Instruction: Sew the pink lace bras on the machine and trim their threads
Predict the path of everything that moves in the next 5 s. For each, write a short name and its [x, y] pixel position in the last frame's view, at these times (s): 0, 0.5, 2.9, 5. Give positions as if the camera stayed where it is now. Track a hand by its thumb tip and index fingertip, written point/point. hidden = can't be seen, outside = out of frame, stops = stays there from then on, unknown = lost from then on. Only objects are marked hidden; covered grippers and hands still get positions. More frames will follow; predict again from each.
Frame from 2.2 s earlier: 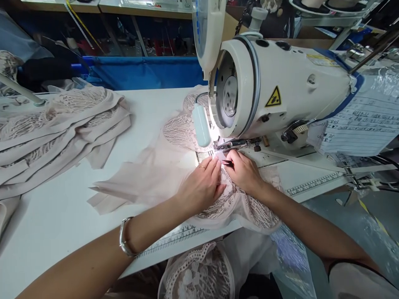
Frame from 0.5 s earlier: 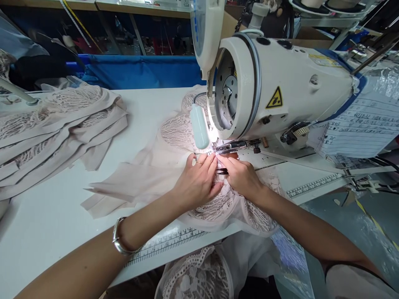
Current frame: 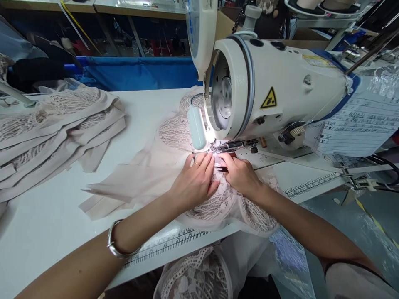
pink lace bra: [233, 202] [229, 196] [223, 174] [222, 168]
pink lace bra: [175, 133] [175, 133] [175, 133] [125, 109]
black thread snips: [222, 169] [223, 170] [236, 166] [209, 199]
left hand: [219, 179]/[216, 161] [205, 177]/[217, 175] [219, 183]/[215, 165] [58, 63]/[114, 68]
right hand: [226, 164]/[218, 159] [227, 164]/[214, 162] [229, 167]/[227, 160] [194, 203]/[199, 217]

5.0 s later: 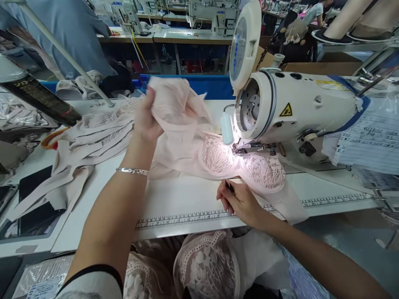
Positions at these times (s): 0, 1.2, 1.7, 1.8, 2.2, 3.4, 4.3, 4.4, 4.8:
pink lace bra: [176, 112] hidden [227, 295] outside outside outside outside outside outside
black thread snips: [229, 186] [232, 162] [272, 253] outside outside [292, 288] [285, 278] stops
right hand: [218, 186]/[219, 199] [218, 155]/[210, 176] [238, 263]/[244, 263] outside outside outside outside/[273, 297] outside/[273, 298] outside

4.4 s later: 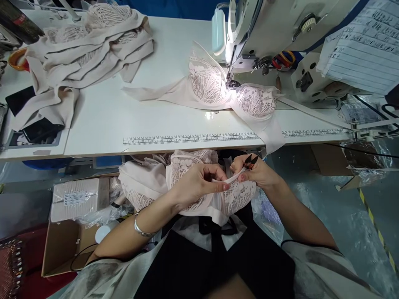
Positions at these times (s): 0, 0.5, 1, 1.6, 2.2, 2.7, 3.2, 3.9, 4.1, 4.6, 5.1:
pink lace bra: [215, 193] [215, 192] [218, 183] [221, 199] [230, 181] [226, 180] [229, 183] [229, 181] [228, 177] [229, 174] [238, 179]
black thread snips: [250, 162] [249, 161] [263, 155] [274, 194] [271, 188] [270, 185] [281, 185] [304, 178] [304, 173] [310, 162] [298, 175]
left hand: [235, 190]/[226, 188] [231, 190]/[232, 186] [230, 186]/[230, 186] [237, 177]/[232, 186] [235, 173]/[242, 177] [246, 180]/[244, 177] [242, 180]/[243, 181] [231, 171]/[231, 171] [227, 166]/[228, 168] [228, 165]/[230, 165] [274, 175]/[274, 177]
right hand: [237, 181]/[239, 177] [238, 180]/[239, 178] [253, 171]/[251, 174] [259, 205]/[260, 201] [257, 175]/[249, 179] [251, 180]/[243, 184] [263, 192]/[273, 195] [286, 182]/[286, 184] [285, 170]/[288, 175] [287, 160]/[286, 162] [277, 173]/[283, 176]

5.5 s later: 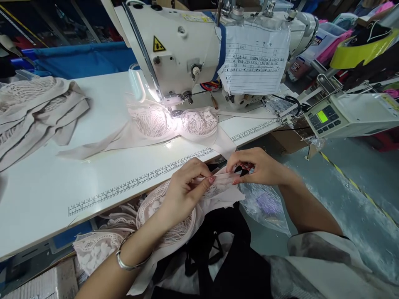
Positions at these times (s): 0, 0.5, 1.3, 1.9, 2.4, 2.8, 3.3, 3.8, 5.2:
pink lace bra: [196, 202] [198, 201] [197, 204] [196, 203] [196, 203] [196, 203] [196, 203] [196, 203] [204, 198]
black thread snips: [247, 167] [249, 157] [248, 151] [238, 168] [238, 162] [236, 163] [236, 160] hidden hidden
left hand: [212, 176]/[212, 186] [211, 176]/[210, 184] [225, 168]/[224, 172] [227, 168]/[220, 163] [229, 169]/[219, 169] [230, 170]/[221, 170] [228, 167]/[219, 169] [223, 170]/[218, 171] [201, 157]/[208, 149]
right hand: [230, 185]/[230, 174] [231, 164]/[240, 166] [235, 153]/[230, 166] [219, 170]/[226, 166] [219, 168]/[224, 169] [219, 166]/[221, 168] [218, 165]/[222, 167] [219, 167]/[218, 166] [280, 195]/[280, 193]

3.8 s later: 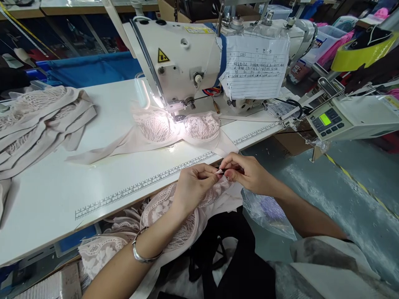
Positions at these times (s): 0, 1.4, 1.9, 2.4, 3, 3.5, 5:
pink lace bra: [199, 208] [207, 203] [149, 251] [159, 237] [157, 203] stops
black thread snips: hidden hidden hidden hidden [193, 125] [190, 130] [190, 133]
left hand: [226, 175]/[221, 175] [203, 161]/[211, 153] unknown
right hand: [222, 171]/[221, 170] [283, 201]/[284, 198] [246, 189]/[238, 197] [211, 182]/[211, 190] [192, 125]/[189, 124] [190, 123]/[178, 125] [194, 126]/[179, 128]

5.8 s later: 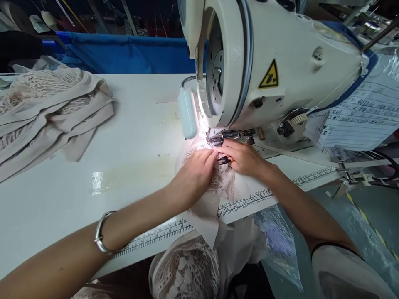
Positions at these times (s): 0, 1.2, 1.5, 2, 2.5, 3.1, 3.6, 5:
pink lace bra: [207, 170] [190, 162] [188, 157] [185, 154] [180, 149] [176, 144] [172, 133] [103, 143]
black thread snips: [224, 160] [231, 167] [230, 166] [229, 167] [230, 167] [233, 167] [231, 164] [281, 197]
left hand: [209, 162]/[215, 160] [203, 156]/[202, 162] [206, 156]/[206, 156] [203, 156]/[203, 152] [203, 156]/[204, 149] [202, 161]/[213, 155] [196, 152]/[207, 149] unknown
right hand: [231, 155]/[214, 153] [225, 155]/[213, 159] [227, 153]/[213, 156] [225, 155]/[213, 159] [224, 155]/[215, 159] [226, 154]/[217, 161] [230, 151]/[216, 156] [246, 180]/[232, 197]

